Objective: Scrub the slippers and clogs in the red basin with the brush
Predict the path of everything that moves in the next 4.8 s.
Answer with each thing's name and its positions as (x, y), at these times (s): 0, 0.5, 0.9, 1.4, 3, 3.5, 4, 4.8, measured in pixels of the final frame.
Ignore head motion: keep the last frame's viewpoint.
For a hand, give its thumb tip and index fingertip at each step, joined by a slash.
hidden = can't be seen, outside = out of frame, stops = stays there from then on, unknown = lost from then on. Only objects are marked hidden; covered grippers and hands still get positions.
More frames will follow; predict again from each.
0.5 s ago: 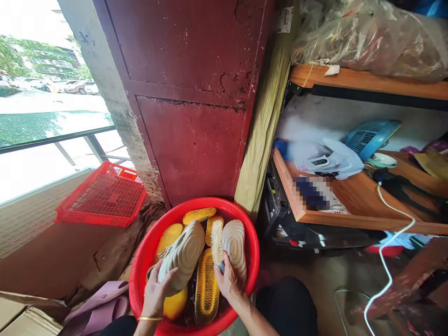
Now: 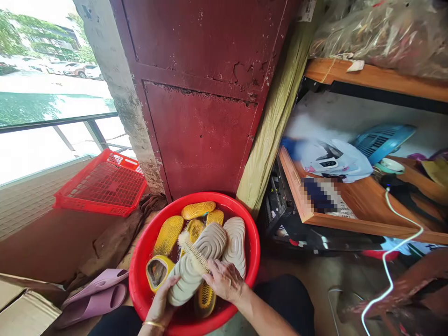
cream scrubbing brush: (194, 255) (218, 229) (222, 226) (229, 228) (238, 241) (191, 243) (200, 245) (212, 249)
white clog: (197, 264) (193, 264) (197, 265) (200, 268) (229, 238) stops
small yellow slipper with blue insole: (205, 294) (205, 294) (205, 294) (205, 294) (207, 262) (183, 259) (197, 262) (196, 259)
left hand: (179, 276)/(182, 270) (180, 274)/(183, 268) (182, 278)/(180, 261) (184, 281)/(179, 260) (207, 285)/(205, 260) (186, 267)/(186, 254) (200, 278)/(197, 261) (197, 277)/(190, 256)
right hand: (202, 281)/(203, 270) (219, 245)/(220, 245) (225, 244)/(225, 244) (231, 246)/(231, 242) (242, 253)/(240, 243) (196, 265)/(197, 256) unknown

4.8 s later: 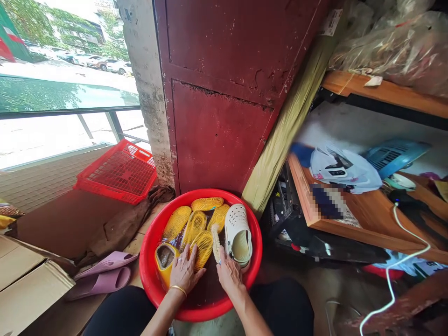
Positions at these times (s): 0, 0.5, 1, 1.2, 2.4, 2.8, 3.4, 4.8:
cream scrubbing brush: (216, 243) (214, 244) (215, 243) (214, 242) (198, 251) (215, 240) (216, 241) (193, 256)
small yellow slipper with blue insole: (201, 250) (199, 258) (203, 260) (203, 261) stops
left hand: (200, 268)/(195, 247) (192, 260)/(191, 244) (195, 261)/(195, 248) (196, 263)/(197, 249) (193, 253)/(195, 250) stops
right hand: (223, 265)/(220, 247) (221, 267)/(217, 249) (222, 267)/(216, 249) (222, 267)/(217, 249) (208, 270)/(208, 260) (216, 258)/(220, 254) (217, 258)/(220, 255) (203, 278)/(205, 274)

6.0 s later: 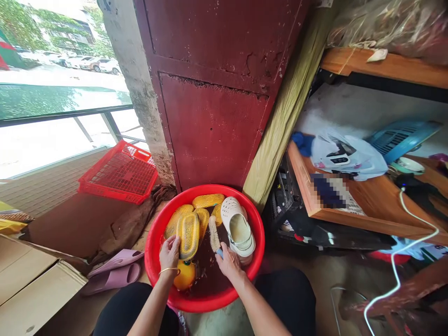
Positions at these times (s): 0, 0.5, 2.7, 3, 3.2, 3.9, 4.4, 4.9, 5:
left hand: (178, 239)/(177, 239) (180, 244)/(180, 245) (193, 251)/(182, 238) unknown
right hand: (220, 255)/(221, 245) (221, 262)/(221, 252) (222, 263)/(221, 255) (222, 262)/(222, 253) (222, 263)/(222, 254) (222, 262)/(221, 255) (222, 260)/(221, 252) (221, 256)/(221, 252) (215, 257)/(215, 257)

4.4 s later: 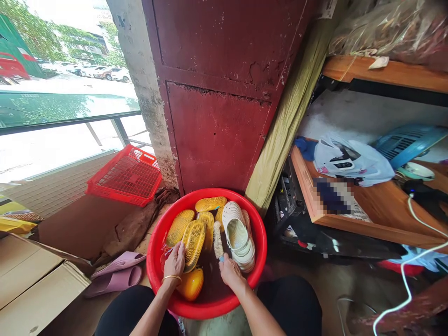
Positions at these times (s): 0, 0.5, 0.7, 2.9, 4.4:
left hand: (182, 247)/(184, 243) (183, 249)/(182, 240) (179, 244)/(183, 240) (195, 257)/(189, 244) (191, 247)/(192, 247)
right hand: (224, 265)/(222, 257) (223, 261)/(223, 256) (217, 262)/(216, 261) (220, 256)/(221, 251) (221, 255)/(221, 250)

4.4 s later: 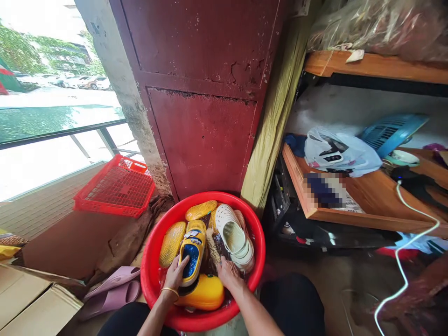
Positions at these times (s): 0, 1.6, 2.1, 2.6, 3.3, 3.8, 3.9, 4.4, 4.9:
cream scrubbing brush: (214, 248) (202, 254) (221, 239) (202, 254) (210, 245) (215, 248) (211, 252) (206, 266) (218, 258)
small yellow slipper with blue insole: (192, 254) hidden hidden (203, 260) (206, 262) (204, 261) (204, 261) (205, 257) (203, 263)
right hand: (220, 261)/(219, 255) (211, 270)/(210, 261) (224, 257)/(226, 246) (212, 275)/(210, 258) (217, 269)/(218, 254) (218, 274)/(215, 251) (216, 278)/(213, 254) (209, 305)/(205, 275) (219, 273)/(215, 258)

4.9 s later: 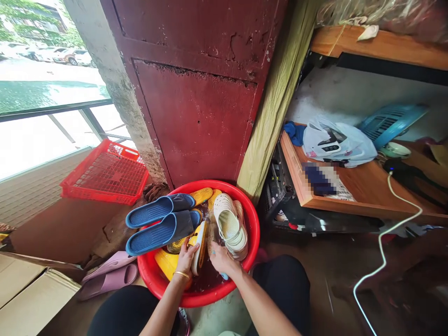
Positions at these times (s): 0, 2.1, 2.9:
cream scrubbing brush: (213, 243) (220, 233) (254, 225)
small yellow slipper with blue insole: (199, 247) (202, 232) (225, 218)
left hand: (198, 243)/(190, 236) (199, 237)/(194, 227) (222, 212)/(222, 212)
right hand: (214, 257)/(211, 243) (225, 258)/(221, 239) (250, 242)/(251, 229)

